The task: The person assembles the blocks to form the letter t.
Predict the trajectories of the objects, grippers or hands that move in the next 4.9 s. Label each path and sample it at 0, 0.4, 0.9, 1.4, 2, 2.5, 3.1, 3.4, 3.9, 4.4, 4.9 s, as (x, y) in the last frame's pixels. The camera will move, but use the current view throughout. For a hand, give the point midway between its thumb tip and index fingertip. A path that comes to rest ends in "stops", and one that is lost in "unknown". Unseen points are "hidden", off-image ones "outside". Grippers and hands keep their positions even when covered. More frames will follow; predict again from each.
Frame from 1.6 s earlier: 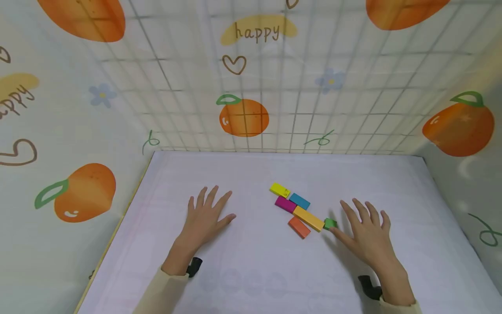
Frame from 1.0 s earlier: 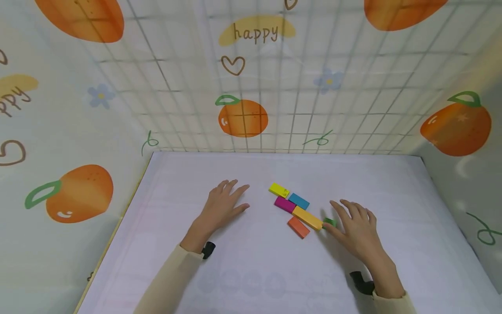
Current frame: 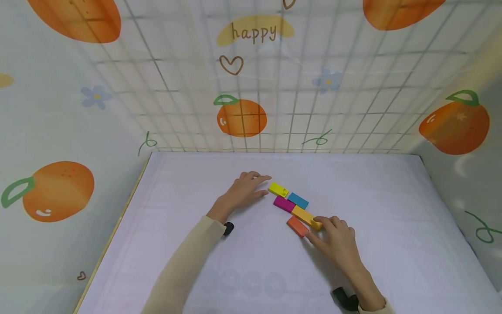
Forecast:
short bright yellow block: (278, 190) (278, 190) (279, 191) (279, 191) (270, 187) (259, 189) (244, 197) (239, 200) (235, 205) stops
red-orange block: (297, 227) (297, 227) (298, 226) (297, 226) (296, 223) (293, 219) (286, 213) (282, 210) (278, 207) (272, 207) (266, 206)
left hand: (267, 186) (272, 187) (273, 188) (271, 189) (264, 187) (252, 189) (237, 197) (232, 200) (228, 205) stops
right hand: (308, 228) (304, 233) (302, 234) (301, 233) (302, 229) (298, 225) (292, 219) (288, 216) (284, 212) (279, 210) (272, 208)

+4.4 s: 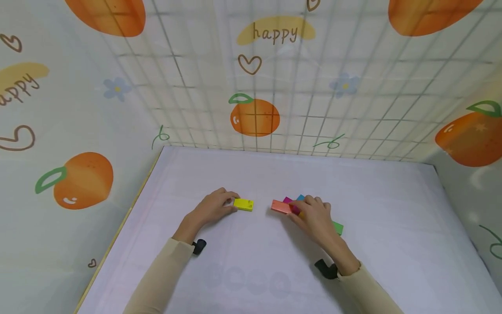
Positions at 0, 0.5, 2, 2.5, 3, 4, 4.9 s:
red-orange block: (281, 208) (275, 206) (262, 207) stops
right hand: (287, 211) (281, 209) (267, 210) (266, 210) (268, 205) (301, 203) (305, 203)

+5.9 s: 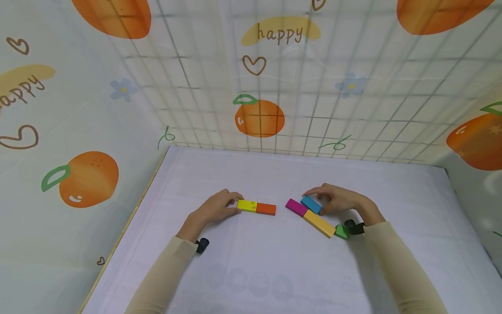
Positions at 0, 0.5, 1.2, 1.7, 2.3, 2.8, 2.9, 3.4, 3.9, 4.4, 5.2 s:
blue block: (311, 204) (313, 202) (310, 196) (306, 191) (296, 186) (288, 186) (286, 186) (277, 186) (267, 187) (261, 190) (259, 193)
right hand: (310, 205) (311, 201) (309, 196) (305, 192) (296, 188) (287, 187) (286, 187) (277, 187) (267, 189) (260, 191) (258, 193)

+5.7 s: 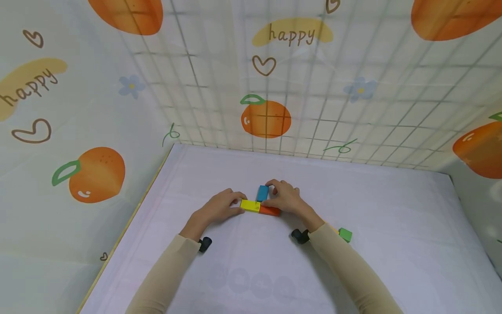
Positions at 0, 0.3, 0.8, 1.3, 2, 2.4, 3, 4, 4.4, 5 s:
right hand: (262, 194) (261, 194) (261, 194) (265, 192) (288, 199) (299, 204) (318, 217) (328, 232) (322, 227) (321, 228)

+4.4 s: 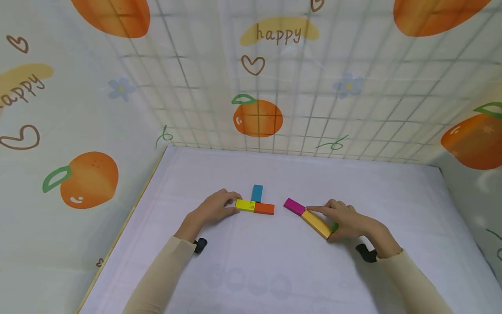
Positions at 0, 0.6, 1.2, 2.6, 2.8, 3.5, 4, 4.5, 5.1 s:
long golden-yellow block: (317, 224) (317, 226) (313, 224) (287, 225) (281, 225) (261, 227) (254, 227) stops
right hand: (317, 224) (315, 225) (311, 224) (285, 226) (279, 227) (260, 229) (253, 230) stops

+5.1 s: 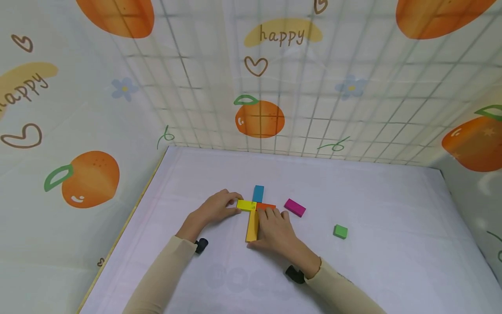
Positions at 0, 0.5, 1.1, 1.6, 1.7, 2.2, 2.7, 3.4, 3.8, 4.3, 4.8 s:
right hand: (251, 229) (255, 227) (275, 221) (293, 219) (298, 219) (319, 220) (337, 223) (341, 230) (340, 232) (340, 233) (334, 233)

